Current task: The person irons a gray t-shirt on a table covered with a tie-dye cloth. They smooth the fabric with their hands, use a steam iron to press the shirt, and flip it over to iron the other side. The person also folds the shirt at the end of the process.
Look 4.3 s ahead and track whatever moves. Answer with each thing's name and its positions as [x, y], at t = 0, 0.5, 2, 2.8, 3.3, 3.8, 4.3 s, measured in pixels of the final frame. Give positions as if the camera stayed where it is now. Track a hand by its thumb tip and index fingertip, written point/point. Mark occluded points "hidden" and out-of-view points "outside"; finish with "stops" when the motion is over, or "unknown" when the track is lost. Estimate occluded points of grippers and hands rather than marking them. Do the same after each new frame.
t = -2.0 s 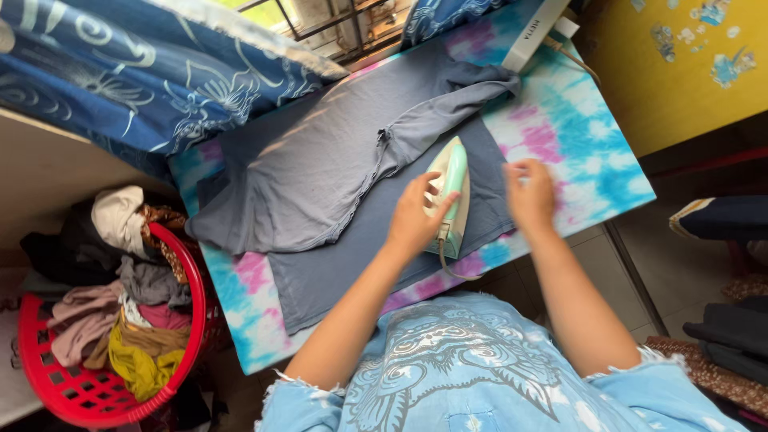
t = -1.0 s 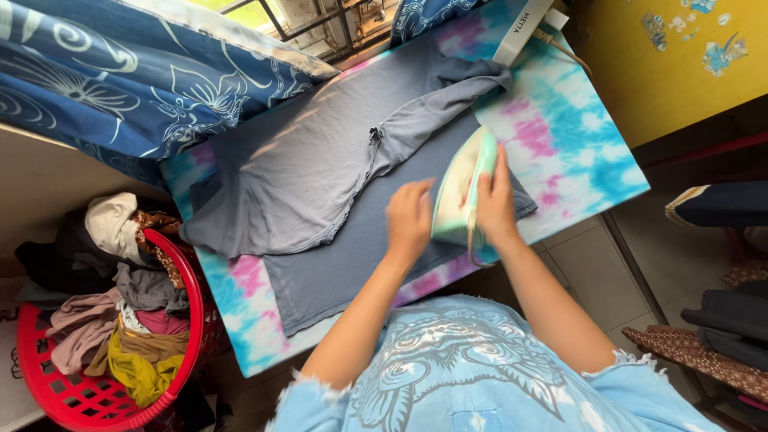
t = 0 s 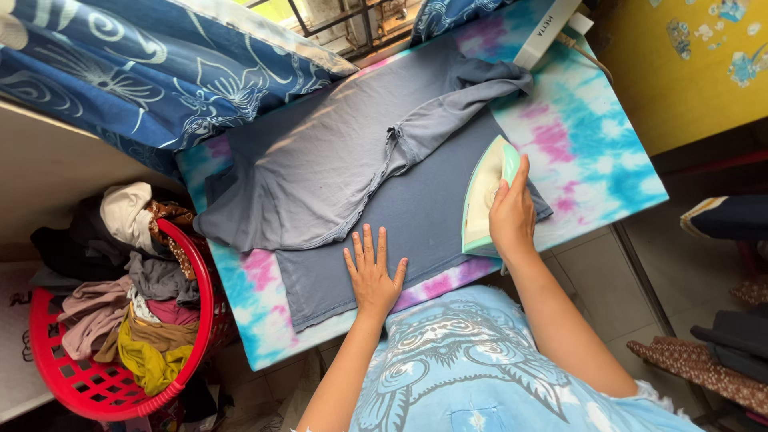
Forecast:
mint green and cream steam iron: [490, 200] [510, 191] [517, 204] [494, 202] [457, 256] [457, 268] [575, 169]
left hand: [405, 258]/[381, 228] [401, 259]/[377, 227] [403, 261]/[379, 231] [402, 264]/[379, 232] [362, 277]/[333, 253] [350, 291]/[320, 270] [363, 232]/[342, 212]
right hand: [502, 177]/[527, 149] [529, 178]/[553, 152] [535, 187]/[546, 152] [507, 188]/[503, 155] [473, 277]/[445, 252] [477, 296]/[442, 272] [578, 147]/[576, 134]

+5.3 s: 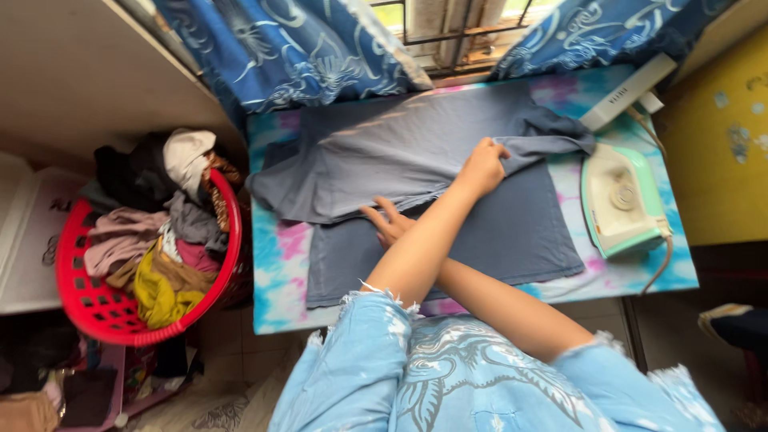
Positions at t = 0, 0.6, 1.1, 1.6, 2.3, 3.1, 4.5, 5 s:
gray t-shirt: [420, 192] [440, 186] [477, 200] [481, 190] [481, 218] [430, 201] [421, 210] [407, 200]
left hand: [494, 158]/[505, 154] [404, 80]/[407, 60] [331, 83]/[315, 82] [287, 155]/[285, 148] [202, 94]/[186, 63] [287, 132]/[274, 129] [268, 177]/[251, 183] [284, 172]/[279, 181]
right hand: [382, 234]/[363, 206] [449, 203]/[438, 199] [695, 108]/[710, 86] [713, 95]/[699, 62] [727, 76]/[745, 48] [556, 102]/[559, 85] [557, 141]/[567, 144] [522, 147]/[536, 147]

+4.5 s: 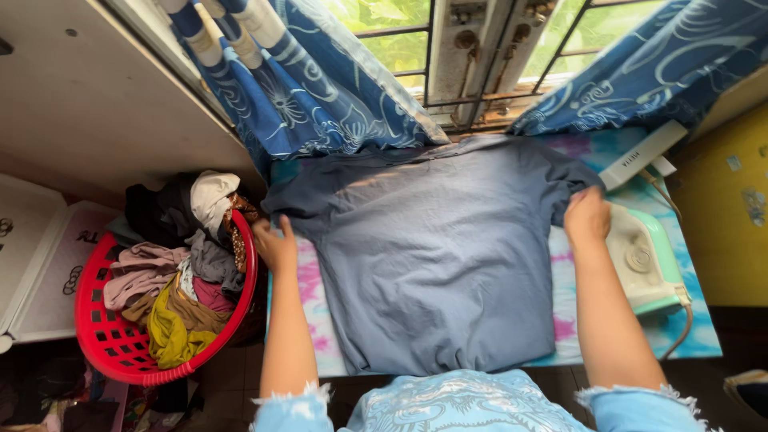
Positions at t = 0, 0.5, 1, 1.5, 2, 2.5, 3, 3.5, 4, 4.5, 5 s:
mint green and cream steam iron: [642, 262] [642, 262] [642, 262] [642, 262] [642, 262] [642, 262] [642, 262] [642, 262] [642, 262] [636, 262] [507, 233]
gray t-shirt: [434, 258] [418, 246] [417, 236] [423, 239] [437, 257] [442, 262] [446, 271] [444, 271] [435, 246] stops
left hand: [286, 217]/[270, 222] [302, 212]/[296, 220] [312, 242]/[306, 253] [331, 308]/[320, 327] [346, 353]/[337, 369] [348, 380]/[347, 389] [334, 386]/[327, 396] [345, 393]/[331, 402] [353, 306]/[353, 295] [374, 222]/[372, 205] [465, 177]/[481, 157]
right hand: [571, 195]/[581, 198] [536, 199]/[550, 200] [539, 227]/[550, 228] [538, 286]/[550, 287] [547, 323]/[544, 321] [572, 354]/[570, 350] [578, 363]/[589, 366] [571, 360]/[581, 360] [563, 256]/[589, 231] [638, 261]/[673, 217] [510, 227]/[523, 197]

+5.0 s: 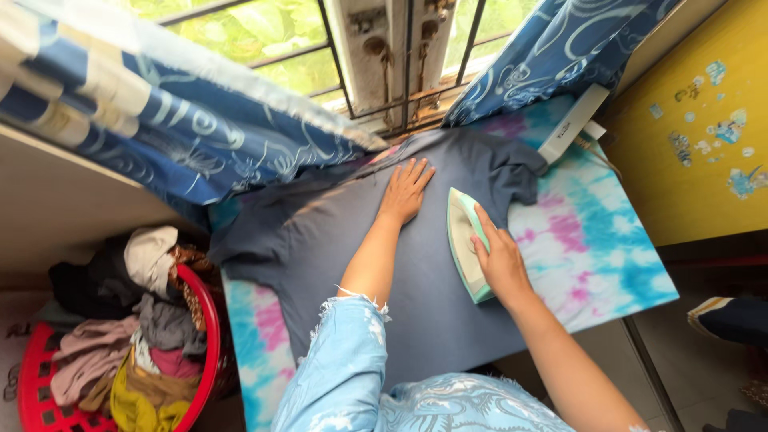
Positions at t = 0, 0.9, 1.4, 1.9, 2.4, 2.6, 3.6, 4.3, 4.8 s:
mint green and cream steam iron: [473, 245] [444, 182] [434, 199] [419, 218] [390, 231] [361, 231] [364, 276] [328, 298] [331, 330]
left hand: [421, 190]/[431, 167] [384, 194]/[362, 165] [365, 191]/[350, 170] [352, 210]/[320, 183] [294, 218]/[282, 199] [293, 224]/[279, 202] [264, 287]/[262, 298] [265, 291]/[266, 303] [291, 333]/[296, 341]
right hand: [474, 238]/[479, 205] [442, 170]/[444, 139] [429, 184]/[427, 152] [412, 207]/[401, 175] [378, 220]/[362, 190] [346, 224]/[325, 197] [355, 277]/[331, 249] [312, 295]/[287, 268] [321, 336]/[292, 312]

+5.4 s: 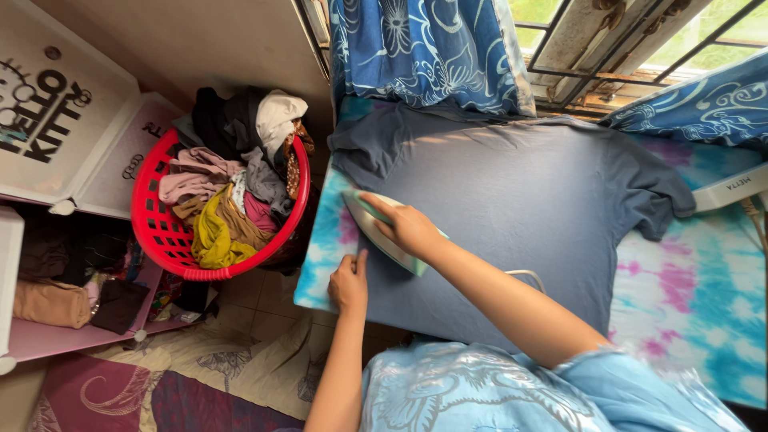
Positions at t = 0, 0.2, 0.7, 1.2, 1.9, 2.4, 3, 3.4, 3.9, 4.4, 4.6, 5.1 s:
mint green and cream steam iron: [390, 232] [402, 252] [394, 262] [408, 250] [462, 225] [507, 242] [544, 276] [587, 306] [592, 304] [591, 313] [600, 311] [548, 318]
left hand: [364, 254]/[358, 265] [357, 263]/[351, 276] [350, 273]/[347, 280] [351, 274]/[346, 281] [350, 274]/[344, 281] [368, 266]/[370, 251] [409, 261]/[393, 227] [408, 259]/[389, 226] [408, 259]/[390, 225] [407, 258]/[389, 225] [398, 262]/[385, 234] [362, 291]/[355, 290]
right hand: [378, 225]/[363, 191] [397, 251]/[381, 218] [385, 266]/[368, 234] [403, 247]/[396, 213] [460, 211]/[471, 174] [512, 228]/[530, 195] [550, 269]/[572, 240] [598, 303]/[632, 276] [604, 299]/[639, 274] [600, 313]/[629, 283] [609, 303]/[635, 273] [551, 323]/[553, 281]

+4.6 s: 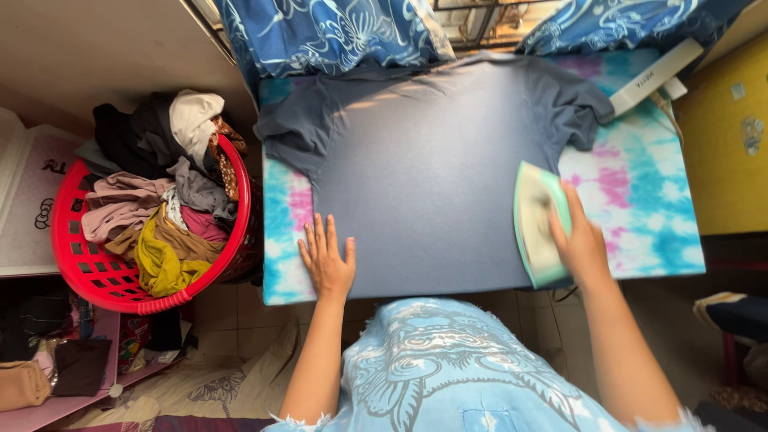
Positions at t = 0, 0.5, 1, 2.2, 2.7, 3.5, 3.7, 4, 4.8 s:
mint green and cream steam iron: [542, 226] [498, 248] [444, 261] [518, 230] [558, 215] [626, 188] [645, 184] stops
left hand: [350, 241]/[329, 218] [324, 281]/[317, 282] [316, 281]/[310, 284] [315, 303]/[293, 306] [312, 304]/[291, 307] [312, 221]/[297, 216] [307, 150]/[294, 136] [311, 106]/[299, 86] [282, 188]/[285, 181]
right hand: [551, 216]/[565, 181] [504, 252]/[496, 212] [452, 272]/[421, 247] [528, 230]/[541, 191] [565, 209]/[589, 173] [626, 161]/[670, 125] [540, 126]/[547, 108] [527, 86]/[528, 59] [591, 165]/[587, 164]

